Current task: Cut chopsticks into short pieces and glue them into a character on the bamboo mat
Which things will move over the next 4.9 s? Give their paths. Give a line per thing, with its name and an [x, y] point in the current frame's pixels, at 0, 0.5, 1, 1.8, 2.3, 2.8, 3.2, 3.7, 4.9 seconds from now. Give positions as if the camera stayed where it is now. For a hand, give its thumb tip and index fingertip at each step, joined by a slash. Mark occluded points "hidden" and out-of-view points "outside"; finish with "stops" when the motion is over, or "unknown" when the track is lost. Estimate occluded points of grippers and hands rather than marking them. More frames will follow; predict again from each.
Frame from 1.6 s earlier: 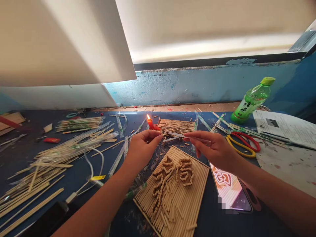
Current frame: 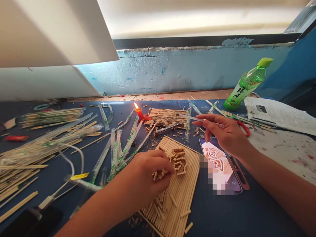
left hand: [170, 175]/[177, 180] [168, 177]/[175, 179] [168, 177]/[175, 180] [173, 174]/[177, 179] [174, 174]/[179, 179] [173, 174]/[179, 179] [173, 176]/[178, 178] [159, 206]/[162, 220] [161, 203]/[167, 211]
right hand: [203, 121]/[196, 119] [203, 122]/[196, 120] [203, 122]/[196, 121] [202, 123]/[196, 122] [202, 123]/[196, 121] [203, 123]/[195, 121] [205, 117]/[198, 118] [211, 112]/[204, 115] [210, 115]/[203, 116]

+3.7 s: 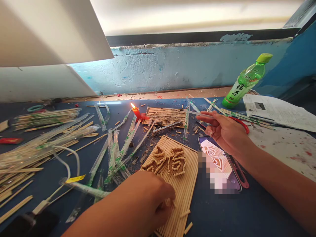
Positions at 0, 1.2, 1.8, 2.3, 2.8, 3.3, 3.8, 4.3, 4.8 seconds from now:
translucent hot glue stick: [196, 114] [196, 115] [195, 117] [186, 112] [152, 105] [146, 106] [147, 105] [155, 111] [159, 123]
short chopstick piece: hidden hidden [158, 149] [146, 131] [134, 124] [132, 123] [128, 120] [127, 118] [135, 122]
left hand: [158, 208]/[161, 222] [160, 205]/[166, 213] [160, 148]/[157, 146] [146, 131]/[144, 131] [133, 123]/[132, 122] [132, 123]/[131, 122] [125, 118]/[128, 122] [125, 118]/[126, 121] [132, 121]/[133, 123]
right hand: [210, 110]/[203, 114] [209, 114]/[201, 115] [201, 122]/[198, 117] [194, 115]/[190, 112] [163, 106]/[158, 106] [152, 108]/[150, 106] [153, 106]/[150, 106] [161, 108]/[159, 112] [171, 123]/[166, 124]

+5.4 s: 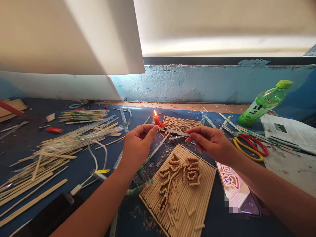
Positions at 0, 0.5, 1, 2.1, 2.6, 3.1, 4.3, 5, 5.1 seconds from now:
translucent hot glue stick: [179, 133] [183, 125] [202, 112] [200, 116] [199, 115] stops
short chopstick piece: [161, 128] [161, 129] [176, 149] hidden hidden hidden hidden hidden hidden
left hand: [160, 128]/[158, 129] [161, 129]/[158, 131] [177, 146]/[172, 151] [188, 182]/[188, 189] [188, 182]/[188, 189] [189, 182]/[190, 189] stops
right hand: [192, 135]/[186, 134] [195, 129]/[190, 127] [209, 119]/[206, 115] [207, 121]/[204, 118] [207, 121]/[204, 118] stops

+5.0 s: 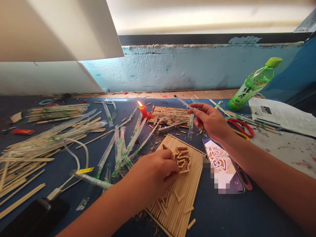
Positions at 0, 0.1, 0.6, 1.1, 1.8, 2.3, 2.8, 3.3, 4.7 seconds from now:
translucent hot glue stick: [185, 103] [185, 103] [185, 104] [185, 104] [185, 104] [185, 104] [185, 105] [185, 103] [151, 104]
short chopstick piece: [177, 196] [177, 196] [177, 196] [177, 196] hidden hidden [184, 195] [165, 136] [139, 119]
left hand: [176, 173]/[179, 180] [176, 173]/[178, 180] [179, 174]/[179, 180] [179, 173]/[179, 181] [180, 203]/[172, 214] [181, 203]/[173, 209] [177, 203]/[185, 207] [167, 141]/[167, 139] [138, 118]/[137, 118]
right hand: [193, 110]/[190, 107] [193, 110]/[190, 107] [193, 110]/[190, 107] [193, 109]/[190, 108] [192, 110]/[190, 108] [192, 110]/[190, 107] [192, 110]/[189, 108] [194, 108]/[190, 108] [158, 107]/[155, 106]

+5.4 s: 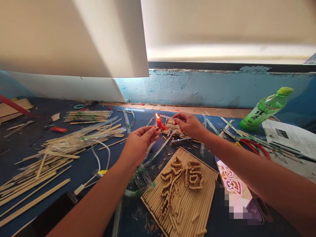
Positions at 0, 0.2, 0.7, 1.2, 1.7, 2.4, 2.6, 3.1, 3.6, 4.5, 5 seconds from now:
translucent hot glue stick: [169, 118] [169, 118] [170, 117] [185, 130] [183, 133] [184, 133] [183, 134] [183, 134] [194, 122] [196, 123] [183, 142]
short chopstick piece: [158, 129] [157, 129] [158, 128] [163, 130] [166, 132] [167, 133] [167, 133] [168, 133] [172, 140] [193, 183] [168, 135]
left hand: [158, 128]/[157, 128] [157, 126]/[155, 129] [159, 129]/[156, 128] [164, 130]/[162, 131] [166, 132]/[165, 133] [168, 132]/[167, 137] [167, 133]/[167, 138] [168, 133]/[168, 138] [172, 140]/[171, 140] [190, 184]/[198, 190] [169, 136]/[166, 135]
right hand: [174, 120]/[172, 120] [175, 120]/[173, 120] [176, 120]/[173, 120] [195, 134]/[191, 133] [193, 137]/[188, 136] [193, 137]/[189, 136] [192, 138]/[188, 137] [192, 139]/[188, 137] [201, 126]/[198, 130] [202, 127]/[200, 130] [193, 147]/[189, 144]

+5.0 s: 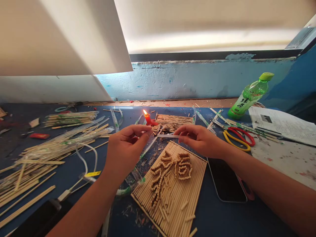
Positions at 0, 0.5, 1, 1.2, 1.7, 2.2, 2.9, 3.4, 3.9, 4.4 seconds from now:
translucent hot glue stick: [170, 136] [206, 96] [196, 105] [196, 105] [196, 105] [196, 106] [194, 107] [192, 113] stops
short chopstick piece: [153, 130] [162, 140] hidden hidden hidden hidden hidden hidden hidden hidden
left hand: [153, 132]/[151, 131] [161, 143]/[161, 142] [174, 180]/[183, 185] [174, 181]/[182, 185] [174, 180]/[182, 183] [175, 180]/[181, 183] [177, 171]/[187, 177] [172, 180]/[179, 182] [173, 186]/[181, 188] [175, 185]/[180, 188]
right hand: [180, 140]/[176, 138] [208, 105]/[208, 103] [201, 112]/[201, 112] [201, 113]/[201, 112] [201, 112]/[200, 111] [200, 112]/[200, 112] [199, 113]/[199, 113] [195, 117]/[196, 117] stops

